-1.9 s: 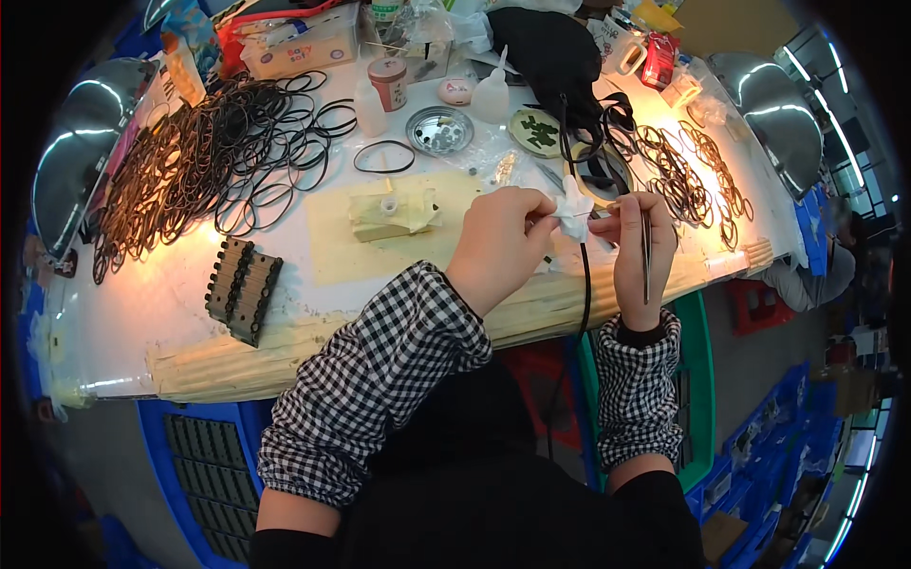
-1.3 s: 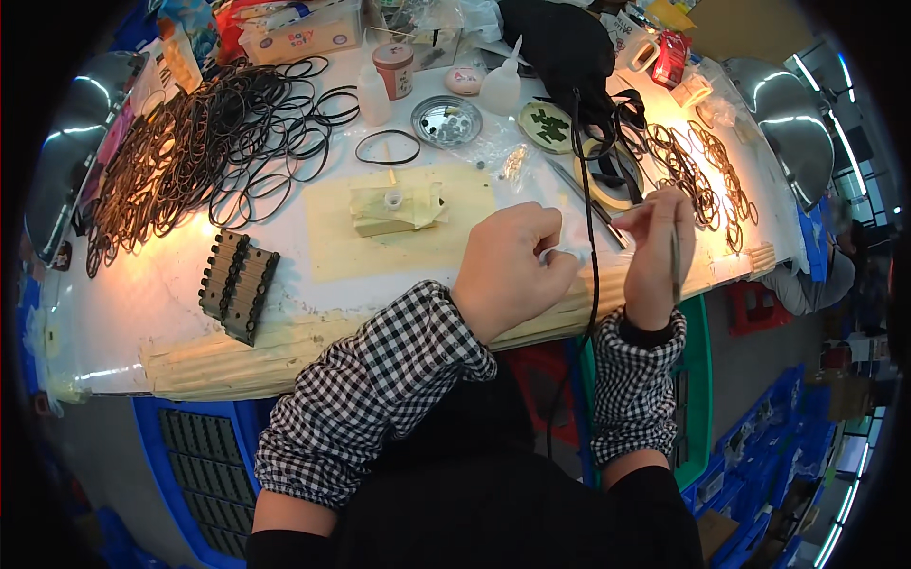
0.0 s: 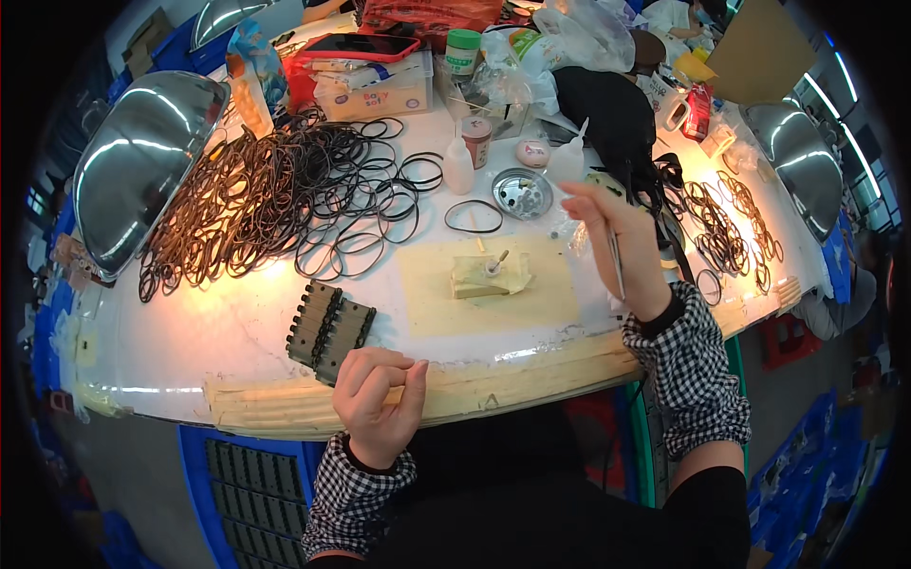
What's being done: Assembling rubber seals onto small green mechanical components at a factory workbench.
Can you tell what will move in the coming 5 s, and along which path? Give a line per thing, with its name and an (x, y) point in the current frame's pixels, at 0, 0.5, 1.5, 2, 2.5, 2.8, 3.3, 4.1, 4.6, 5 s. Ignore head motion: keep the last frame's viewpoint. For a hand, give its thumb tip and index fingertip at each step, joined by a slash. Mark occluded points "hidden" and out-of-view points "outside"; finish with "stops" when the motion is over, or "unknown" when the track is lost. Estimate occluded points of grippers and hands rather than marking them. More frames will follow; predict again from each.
metal tweezers: (616, 259) (528, 181) (627, 293) (628, 283) (623, 275) (623, 275) (622, 275) (601, 199) (516, 174) (483, 34)
translucent glue squeeze bottle: (458, 166) (458, 166) (579, 264) (580, 253) (570, 247) (567, 248) (566, 249) (539, 163) (471, 166) (460, 162)
right hand: (581, 203)/(568, 188) (485, 166)/(503, 145) (607, 274)/(592, 244) (612, 262)/(595, 231) (608, 249)/(594, 227) (608, 250)/(596, 232) (607, 253)/(596, 235) (539, 189)/(542, 165) (479, 167)/(492, 149) (431, 45)/(449, 37)

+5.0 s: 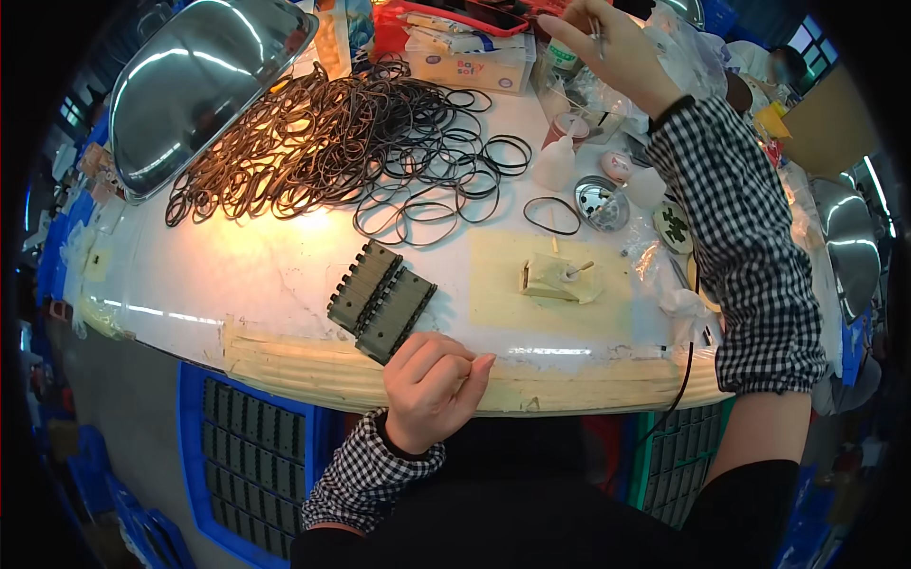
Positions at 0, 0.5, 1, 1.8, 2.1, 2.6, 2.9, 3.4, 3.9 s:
metal tweezers: (596, 36) hidden hidden (626, 156) (597, 170) (590, 165) (732, 260) (745, 377) (746, 410)
left hand: (482, 354)/(464, 375) (473, 352)/(458, 372) (476, 352)/(461, 372) (485, 357)/(464, 376) (482, 355)/(463, 377) (482, 352)/(462, 376) (395, 429)/(371, 428) (267, 408)/(253, 403) (240, 352)/(225, 343)
right hand: (543, 31)/(560, 29) (444, 19)/(489, 10) outside (586, 172)/(586, 136) (563, 174)/(572, 145) (562, 163)/(584, 146) (691, 207)/(687, 203) (723, 326)/(709, 319) (730, 359)/(720, 351)

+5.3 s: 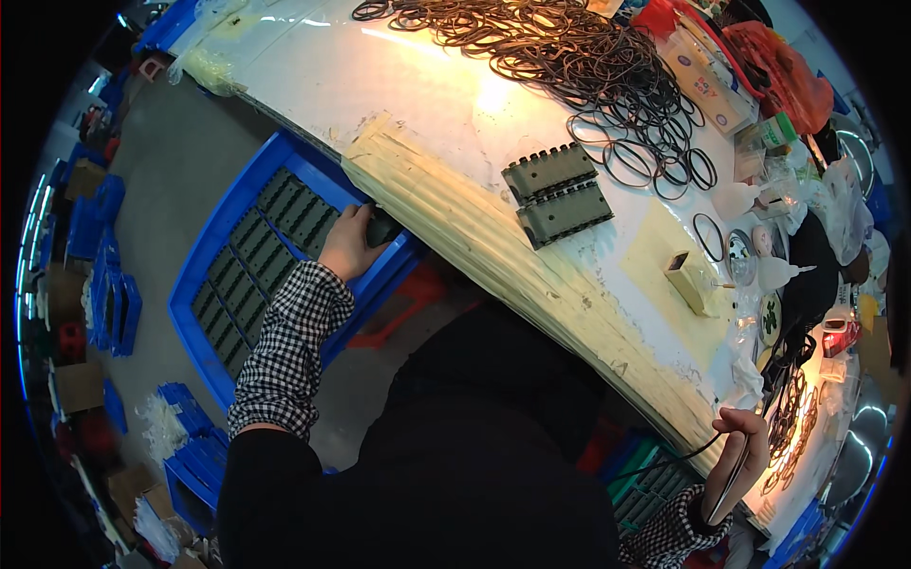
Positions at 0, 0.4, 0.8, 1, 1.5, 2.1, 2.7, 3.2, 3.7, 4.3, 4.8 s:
metal tweezers: (730, 477) (727, 469) (723, 474) (721, 469) (720, 468) (719, 467) (718, 468) (717, 468) (716, 471) (714, 473) (679, 407)
green plastic chassis: hidden hidden hidden hidden hidden hidden hidden hidden hidden (370, 221) (416, 114)
stack of green plastic chassis: hidden hidden hidden hidden hidden hidden hidden hidden hidden (375, 229) (418, 135)
left hand: (384, 245)/(373, 209) (381, 248)/(371, 211) (379, 245)/(379, 199) (379, 250)/(376, 204) (382, 237)/(377, 202) (370, 229)/(365, 193) (365, 207)/(357, 185) (362, 202)/(354, 184) (379, 211)/(373, 186) (377, 238)/(369, 206) (391, 142)/(429, 95)
right hand: (738, 426)/(730, 415) (733, 422)/(724, 411) (728, 425)/(720, 414) (726, 422)/(716, 412) stops

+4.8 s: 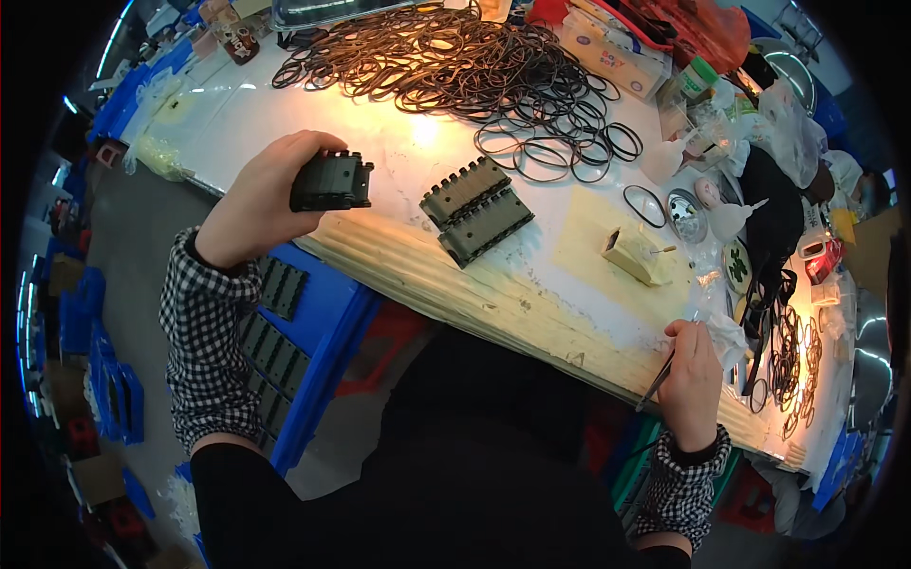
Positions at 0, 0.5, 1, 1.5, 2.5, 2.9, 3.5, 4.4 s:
metal tweezers: (656, 383) (659, 366) (661, 353) stops
green plastic chassis: (330, 174) (422, 169) (431, 141) (443, 137) (398, 102) (413, 93) (554, 284) (559, 295)
stack of green plastic chassis: (333, 193) (425, 180) (438, 163) (443, 164) (441, 151) stops
black rubber track loop: hidden hidden hidden hidden hidden (810, 382) (668, 335) (622, 307)
left hand: (316, 204)/(337, 154) (407, 159)/(446, 160) (462, 144)/(452, 86) (443, 137)/(457, 103) (407, 83)/(405, 64) (412, 73)/(409, 53) (578, 303)/(586, 237) (587, 294)/(591, 263)
right hand: (679, 349)/(676, 333) (678, 350)/(675, 332) (686, 363)/(690, 335) (792, 369)/(794, 364) (810, 363)/(813, 359) (814, 369)/(818, 364) (675, 320)/(675, 308) (667, 310)/(648, 291)

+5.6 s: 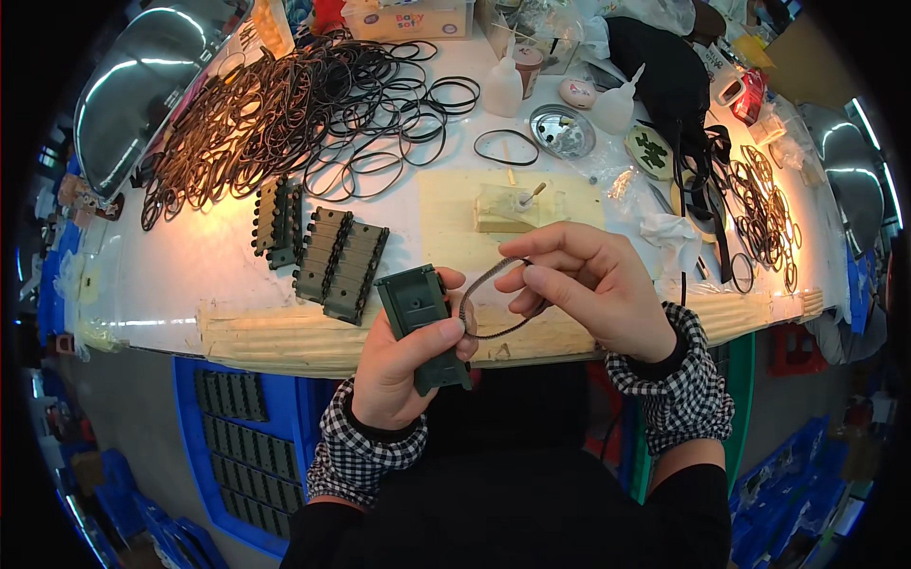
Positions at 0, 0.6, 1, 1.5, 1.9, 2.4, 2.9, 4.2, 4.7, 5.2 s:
green plastic chassis: (426, 329) (419, 344) (409, 323) (427, 341) (462, 320) (470, 321) (470, 325) (455, 331) stops
black rubber track loop: (498, 297) (505, 314) (546, 360) (531, 347) (513, 336) (511, 321) (513, 327) (460, 317) (444, 312) (446, 313)
left hand: (449, 327)/(452, 276) (470, 359)/(459, 304) (417, 304)/(426, 261) (429, 322)/(448, 261) (453, 303)/(481, 267) (471, 321)/(486, 283) (472, 326)/(487, 289) (426, 294)/(465, 300) (425, 293)/(468, 280) (424, 296)/(468, 282)
right hand: (533, 272)/(508, 248) (532, 267)/(527, 252) (540, 356)/(526, 340) (552, 318)/(525, 295) (528, 305)/(517, 285) (513, 283)/(517, 276) (513, 299)/(517, 296) (491, 334)/(502, 330) (490, 333)/(503, 326) (491, 342)/(503, 335)

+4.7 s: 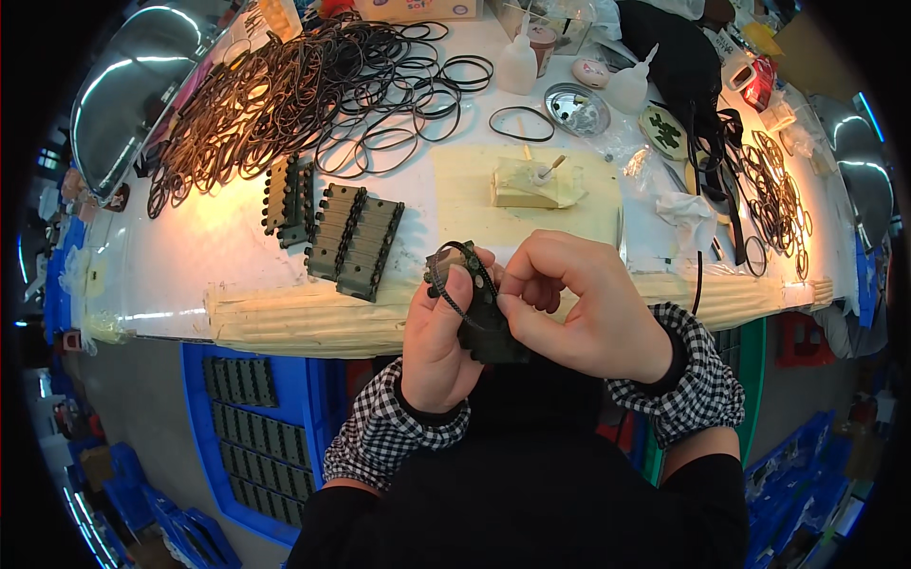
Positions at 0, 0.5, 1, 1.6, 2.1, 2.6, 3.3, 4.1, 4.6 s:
green plastic chassis: (477, 304) (477, 307) (467, 302) (462, 302) (452, 294) (459, 291) (441, 305) stops
black rubber track loop: (464, 286) (466, 287) (471, 288) (462, 294) (480, 287) (489, 286) (471, 302) (458, 310) (452, 316)
left hand: (444, 265)/(487, 253) (443, 268)/(488, 255) (437, 270)/(482, 273) (439, 273)/(481, 271) (476, 296)/(471, 263) (472, 284)/(484, 262) (455, 306)/(471, 281) (436, 303)/(469, 290) (423, 294)/(455, 290)
right hand: (511, 306)/(524, 300) (512, 317)/(524, 309) (511, 310)/(521, 302) (506, 313)/(514, 302) (494, 323)/(512, 328) (493, 322)/(517, 327) (475, 340)/(501, 341) (464, 349)/(497, 349) (462, 370)/(496, 362)

